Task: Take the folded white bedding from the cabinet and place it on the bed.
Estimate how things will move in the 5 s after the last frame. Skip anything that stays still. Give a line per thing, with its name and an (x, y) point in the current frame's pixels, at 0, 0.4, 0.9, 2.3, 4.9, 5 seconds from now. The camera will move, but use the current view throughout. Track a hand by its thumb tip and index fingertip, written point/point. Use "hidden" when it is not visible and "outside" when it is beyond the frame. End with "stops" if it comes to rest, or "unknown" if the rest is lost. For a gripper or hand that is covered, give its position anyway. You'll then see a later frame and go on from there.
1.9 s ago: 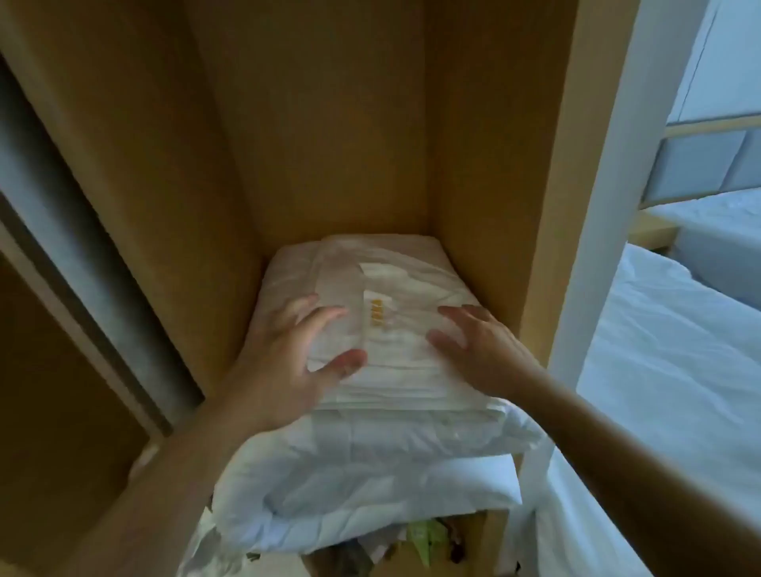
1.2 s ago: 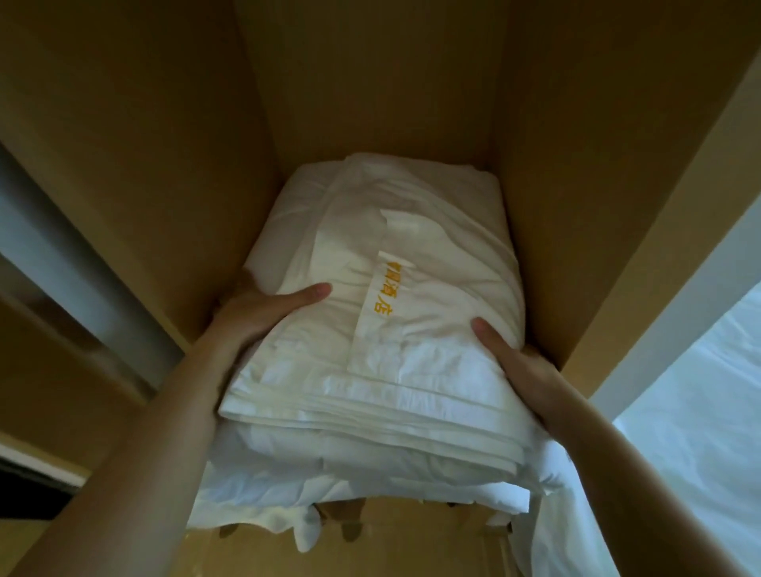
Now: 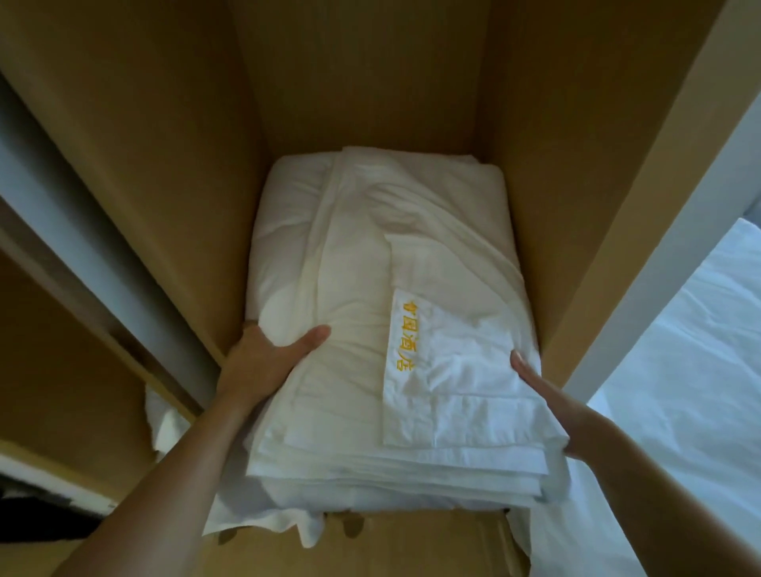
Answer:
white duvet cover with yellow lettering: (404, 327) (422, 332) (413, 361) (421, 382) hidden hidden
white quilted duvet: (279, 280) (298, 282) (287, 302) (278, 321) hidden hidden
left hand: (328, 324)/(271, 322) (335, 332)/(308, 327) (332, 368)/(291, 361) (341, 389)/(303, 368) unknown
right hand: (511, 350)/(494, 361) (518, 369)/(503, 388) (427, 385)/(510, 312) (505, 370)/(497, 389) unknown

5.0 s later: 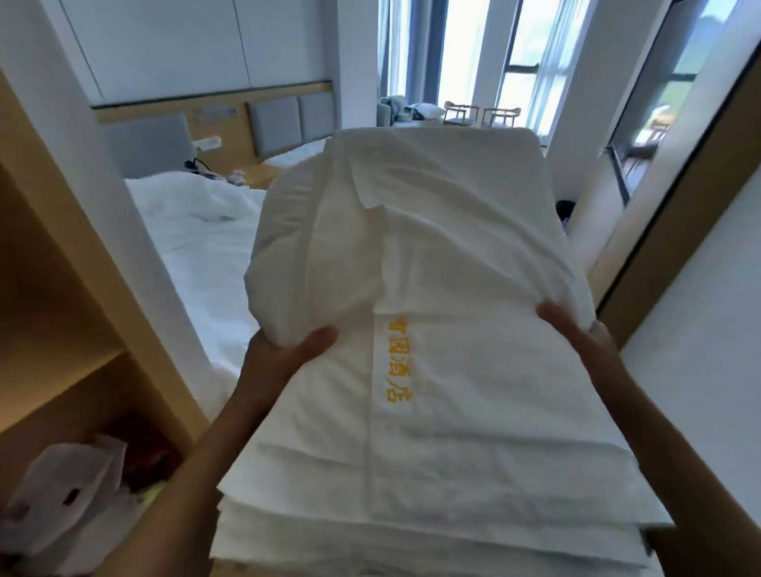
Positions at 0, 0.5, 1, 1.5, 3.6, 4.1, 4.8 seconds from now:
white duvet cover with yellow lettering: (434, 345) (497, 199) (547, 161) (530, 118) (413, 97) (407, 95) (404, 139)
white quilted duvet: (279, 268) (414, 141) (489, 115) (485, 95) (388, 86) (391, 82) (392, 131)
left hand: (334, 328)/(306, 328) (435, 178)/(418, 181) (504, 138)/(492, 142) (505, 106)/(492, 115) (396, 86)/(391, 89) (394, 87)/(391, 92) (392, 137)/(383, 141)
right hand: (540, 305)/(546, 305) (579, 189)/(594, 213) (615, 152)/(631, 174) (577, 112)/(585, 123) unknown

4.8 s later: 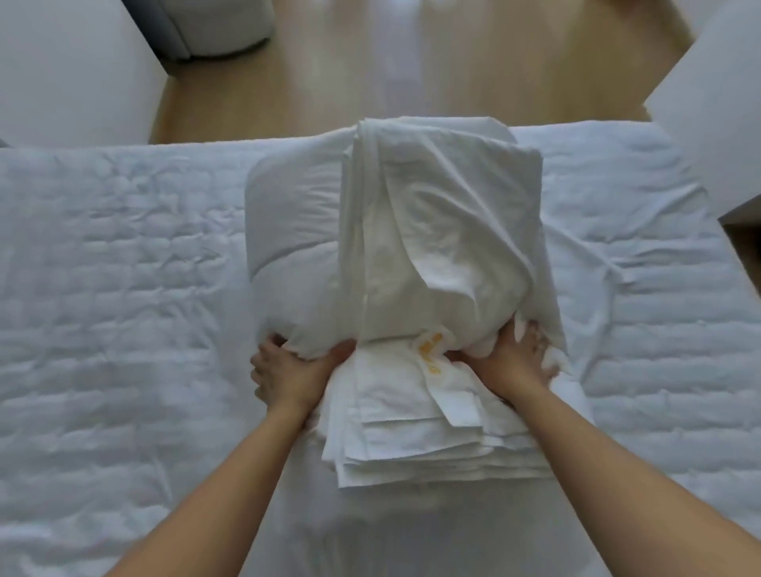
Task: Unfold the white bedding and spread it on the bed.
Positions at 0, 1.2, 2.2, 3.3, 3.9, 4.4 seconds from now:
white duvet cover with yellow lettering: (428, 303) (449, 343) (503, 409) hidden hidden hidden
white quilted duvet: (309, 256) (459, 263) stops
left hand: (356, 343)/(282, 338) (467, 287)/(459, 227) (448, 274)/(434, 291) unknown
right hand: (442, 346)/(517, 305) (450, 363)/(536, 323) outside/(550, 464) unknown

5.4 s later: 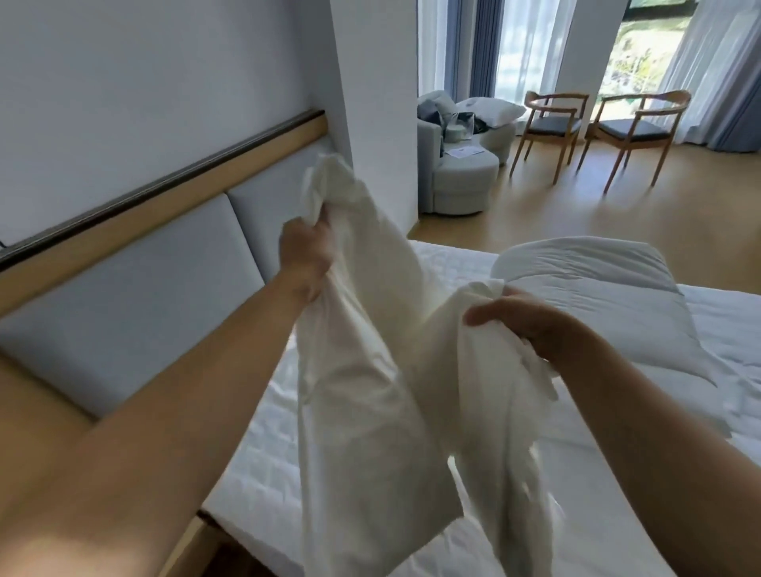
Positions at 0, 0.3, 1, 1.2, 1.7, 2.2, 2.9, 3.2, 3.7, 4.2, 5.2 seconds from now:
white duvet cover with yellow lettering: (398, 381) (382, 347) (346, 300) (339, 279) (301, 234) (299, 275) (343, 251) (337, 241) (327, 248) (255, 310) (324, 289)
left hand: (325, 196)/(334, 232) (284, 224)/(292, 246) (320, 268)/(318, 257) (292, 224)/(288, 247) (292, 126)/(268, 138) (292, 176)/(281, 174) (261, 215)/(263, 211) (211, 107)/(220, 118) (135, 57)/(135, 76) outside (297, 203)/(280, 185)
right hand: (462, 321)/(462, 308) (432, 276)/(440, 268) (377, 192)/(372, 198) (368, 180)/(363, 183) (350, 187)/(423, 148) (307, 173)/(306, 176) (321, 102)/(331, 104) (361, 104)/(370, 106) (366, 103)/(387, 105) (159, 66)/(181, 119) (364, 201)/(379, 185)

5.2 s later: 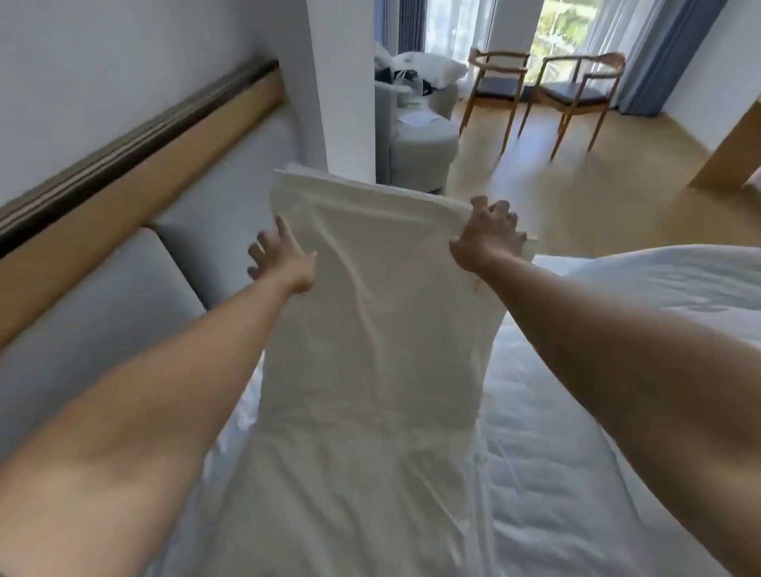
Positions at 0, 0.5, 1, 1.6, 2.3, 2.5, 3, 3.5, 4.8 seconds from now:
white duvet cover with yellow lettering: (369, 381) (367, 416) (364, 432) (360, 437) (364, 459) (348, 477) (332, 453) (349, 426) (349, 426)
left hand: (314, 249)/(273, 215) (277, 510)/(229, 509) (246, 528)/(227, 558) (248, 556)/outside (240, 560)/outside outside outside outside outside
right hand: (457, 243)/(476, 211) (434, 520)/(473, 539) outside (436, 541)/(438, 553) outside outside outside outside outside

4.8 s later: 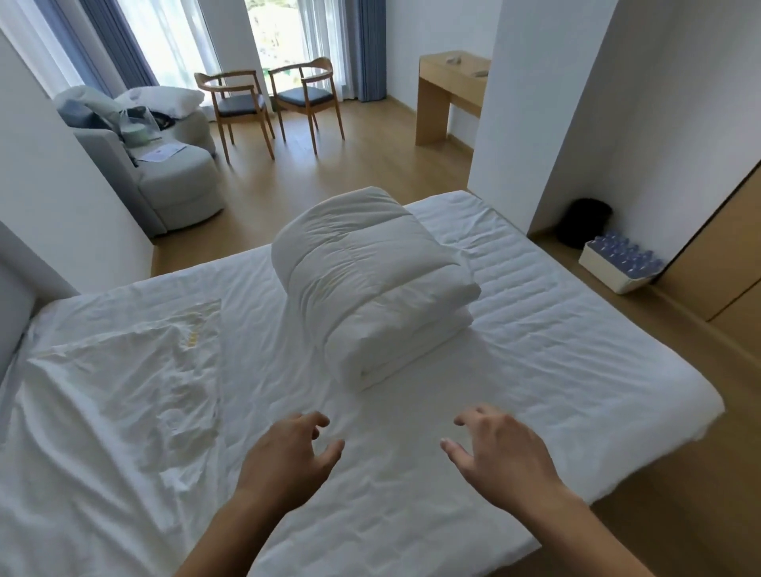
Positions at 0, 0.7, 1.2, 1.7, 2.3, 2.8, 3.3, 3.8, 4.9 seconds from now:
white quilted duvet: (371, 280) (371, 280) (373, 274) (368, 298) (362, 329) (322, 297) (265, 352) (184, 392) (223, 398)
left hand: (344, 433)/(330, 413) (402, 322)/(384, 293) (401, 294)/(382, 300) unknown
right hand: (439, 434)/(452, 413) (424, 269)/(444, 256) (424, 260)/(429, 274) unknown

